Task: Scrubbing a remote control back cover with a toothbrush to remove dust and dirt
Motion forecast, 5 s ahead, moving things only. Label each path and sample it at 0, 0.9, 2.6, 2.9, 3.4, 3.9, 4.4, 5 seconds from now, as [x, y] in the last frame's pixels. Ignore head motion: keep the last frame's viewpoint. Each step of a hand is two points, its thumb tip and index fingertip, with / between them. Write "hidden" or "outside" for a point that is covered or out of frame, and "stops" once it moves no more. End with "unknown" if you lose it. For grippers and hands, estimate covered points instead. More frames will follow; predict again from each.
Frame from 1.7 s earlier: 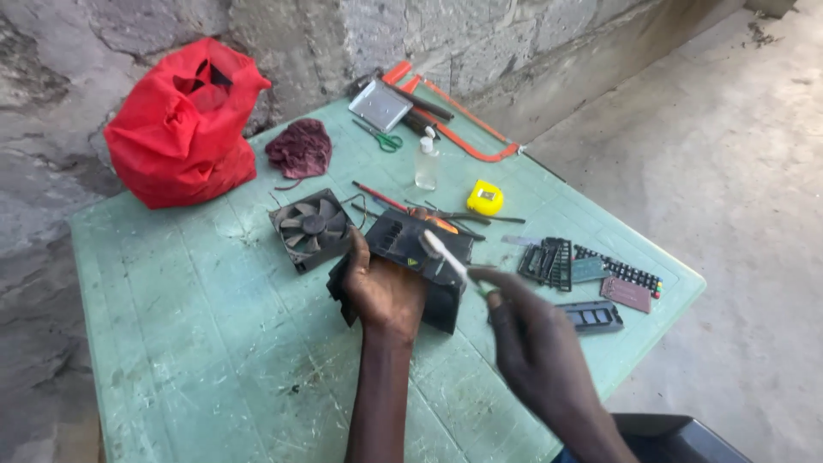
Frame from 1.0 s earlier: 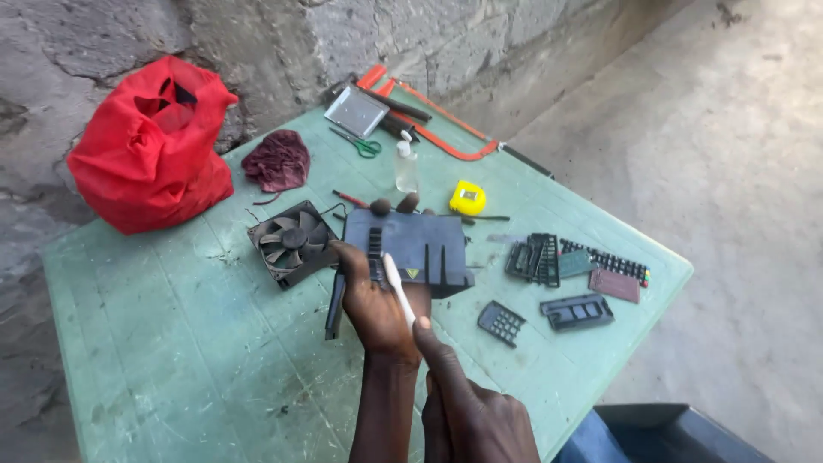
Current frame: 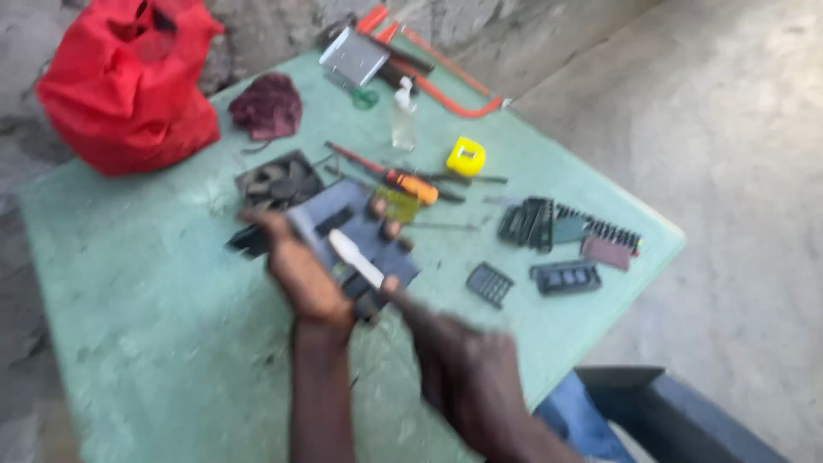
black plastic housing: [351, 242] [365, 255] [352, 264] [375, 281] [398, 275] [384, 260] stops
white and green toothbrush: [381, 280] [411, 329] [406, 336] [412, 259] [495, 274] [490, 251] [447, 265] [495, 236]
left hand: [251, 213]/[366, 198] [251, 237]/[365, 198] [250, 207]/[351, 215] [278, 226]/[365, 217] [356, 235]/[470, 292] [374, 241]/[454, 287] [371, 252]/[440, 265] [324, 244]/[453, 263]
right hand: [431, 348]/[403, 299] [449, 380]/[424, 330] [452, 370]/[424, 335] [454, 309]/[434, 270] [550, 284]/[524, 267] [511, 250]/[495, 244] [497, 251]/[478, 248] [519, 239]/[508, 236]

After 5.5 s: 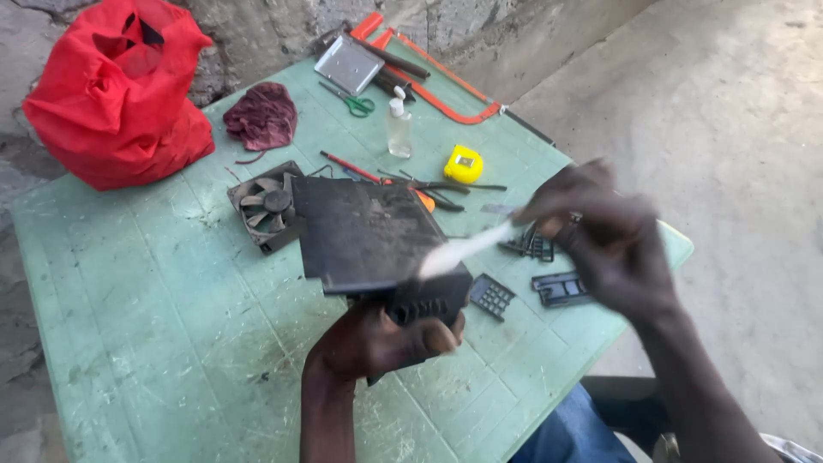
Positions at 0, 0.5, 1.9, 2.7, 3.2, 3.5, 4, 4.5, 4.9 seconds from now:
black plastic housing: [381, 257] [395, 252] [378, 251] [380, 268] [356, 267] [373, 258] [354, 302] [367, 372] [372, 387]
white and green toothbrush: [495, 235] [486, 195] [486, 245] [489, 331] [493, 358] [424, 260] [507, 326] [427, 305] [478, 377]
left hand: [446, 334]/[459, 319] [472, 351]/[467, 341] [409, 372]/[427, 346] [319, 232]/[326, 205] [293, 238]/[310, 216] [324, 251]/[330, 223] [275, 220]/[310, 220] [249, 337]/[367, 285] [312, 327]/[364, 309]
right hand: [535, 223]/[515, 216] [514, 200]/[497, 197] [530, 222]/[512, 221] [522, 355]/[511, 327] [531, 380]/[506, 355] [469, 303]/[449, 280] [536, 358]/[515, 319] [425, 348]/[430, 375] [508, 398]/[498, 389]

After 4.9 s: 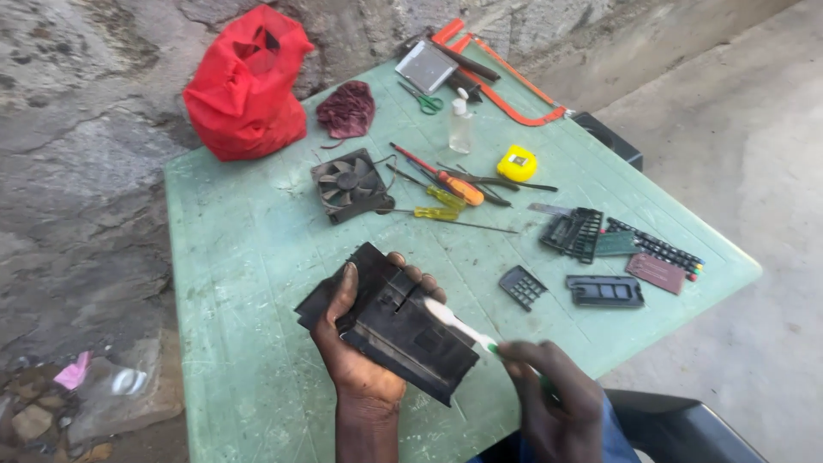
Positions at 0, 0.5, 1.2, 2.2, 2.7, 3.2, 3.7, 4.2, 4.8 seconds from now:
black plastic housing: [390, 324] [400, 323] [332, 301] [339, 299] [333, 321] [342, 349] [333, 345] [306, 316] [304, 320]
white and green toothbrush: [484, 340] [437, 304] [492, 349] [472, 359] [400, 351] [423, 313] [446, 341] [469, 361] [505, 331]
left hand: [350, 269]/[392, 263] [362, 255]/[412, 254] [270, 257]/[318, 242] [286, 271]/[329, 249] [274, 300]/[328, 267] [300, 306]/[349, 276] [292, 302]/[350, 273] [250, 291]/[318, 260] [203, 310]/[269, 296]
right hand: [507, 362]/[499, 352] [480, 326]/[468, 320] [525, 362]/[512, 356] [502, 372]/[486, 366] [437, 354]/[425, 346] [452, 332]/[444, 322] [470, 364]/[463, 351] [497, 378]/[486, 370] [530, 340]/[521, 346]

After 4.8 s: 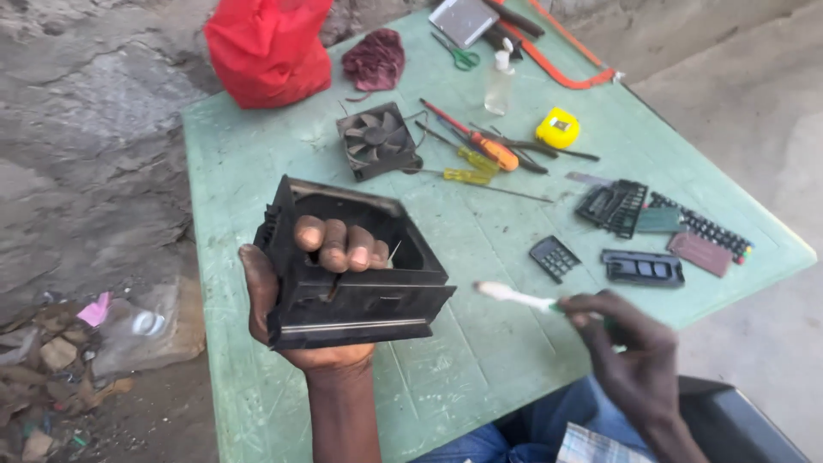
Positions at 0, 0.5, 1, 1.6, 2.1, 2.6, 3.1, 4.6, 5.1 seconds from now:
black plastic housing: [350, 270] [351, 265] [354, 279] [351, 282] [334, 284] [317, 295] [337, 291] [389, 303] [480, 234]
white and green toothbrush: [543, 304] [558, 302] [540, 318] [520, 338] [513, 322] [484, 346] [480, 298] [474, 320] [452, 298]
left hand: [245, 250]/[317, 241] [251, 265]/[340, 271] [242, 271]/[281, 247] [250, 277]/[245, 276] [242, 284]/[237, 282] [229, 302]/[221, 297] [253, 288]/[239, 291] [299, 287]/[299, 273] [381, 364]/[370, 346]
right hand: [570, 315]/[558, 320] [568, 307]/[566, 302] [549, 324]/[546, 320] [551, 334]/[543, 330] [540, 339]/[532, 325] [507, 347]/[501, 341] [510, 308]/[503, 308] [459, 323]/[464, 329] [458, 278]/[484, 286]

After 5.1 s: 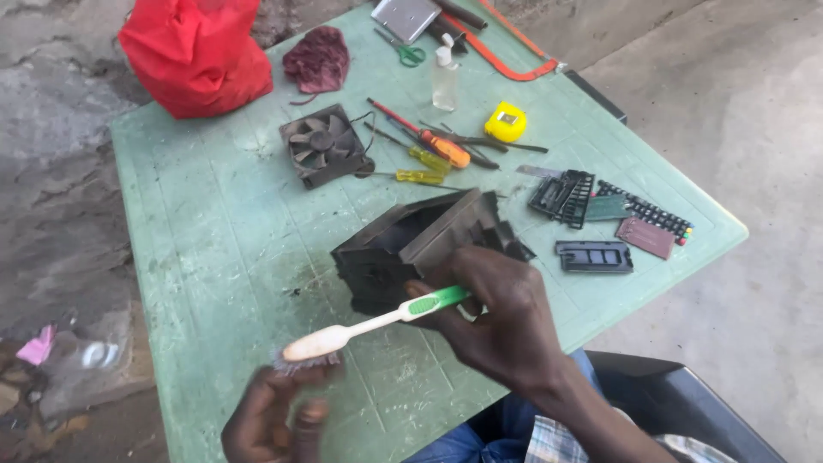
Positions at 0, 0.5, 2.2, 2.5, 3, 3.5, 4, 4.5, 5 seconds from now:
black plastic housing: [422, 244] [407, 304] [412, 308] [361, 299] [371, 313] [332, 284] [314, 309] [284, 334] [275, 358]
white and green toothbrush: [399, 314] [479, 309] [411, 399] [484, 374] [504, 347] [499, 352] [440, 373] [440, 342] [425, 384]
left hand: [334, 390]/[324, 370] [406, 343]/[369, 333] [392, 360]/[374, 361] [381, 337]/[347, 348] [368, 384]/[388, 348] [376, 352]/[386, 323] [399, 366]/[395, 327] [391, 362]/[378, 326] [364, 328]/[360, 304]
right hand: [404, 292]/[430, 298] [499, 330]/[485, 298] [454, 408]/[436, 399] [513, 388]/[500, 370] [527, 367]/[515, 349] [518, 386]/[500, 355] [451, 410]/[442, 371] [454, 373]/[447, 356] [430, 412]/[421, 383]

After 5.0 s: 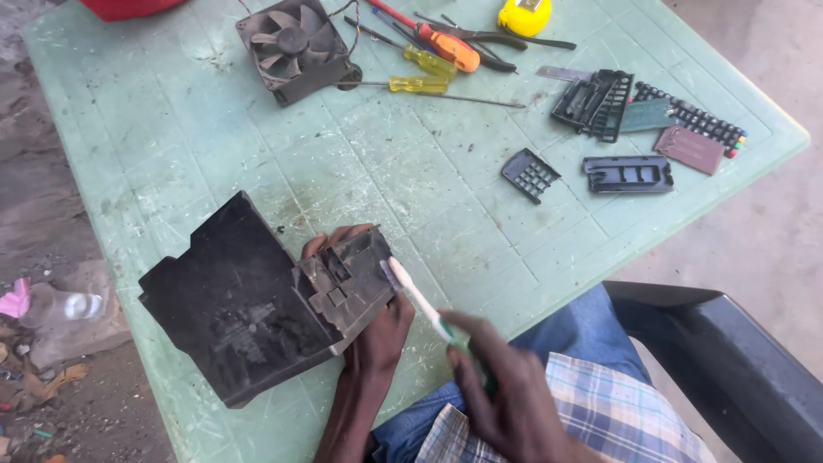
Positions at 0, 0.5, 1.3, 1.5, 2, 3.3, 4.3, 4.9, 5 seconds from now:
black plastic housing: [264, 302] [261, 319] [284, 302] [293, 288] [298, 299] [327, 262] [320, 227] [380, 293] [381, 294]
white and green toothbrush: [440, 324] [387, 383] [468, 237] [377, 211] [342, 192] [337, 286] hidden [462, 181] [425, 183]
left hand: [365, 264]/[358, 237] [380, 283]/[380, 309] [381, 261]/[388, 234] [417, 281]/[398, 233] [328, 379]/[175, 278] [319, 293]/[262, 245] [293, 270]/[263, 219] [317, 315]/[339, 214] [316, 313]/[344, 215]
right hand: [448, 355]/[434, 323] [410, 426]/[391, 388] [446, 301]/[438, 256] [355, 270]/[380, 252] [358, 247]/[359, 223] [380, 331]/[340, 298] unknown

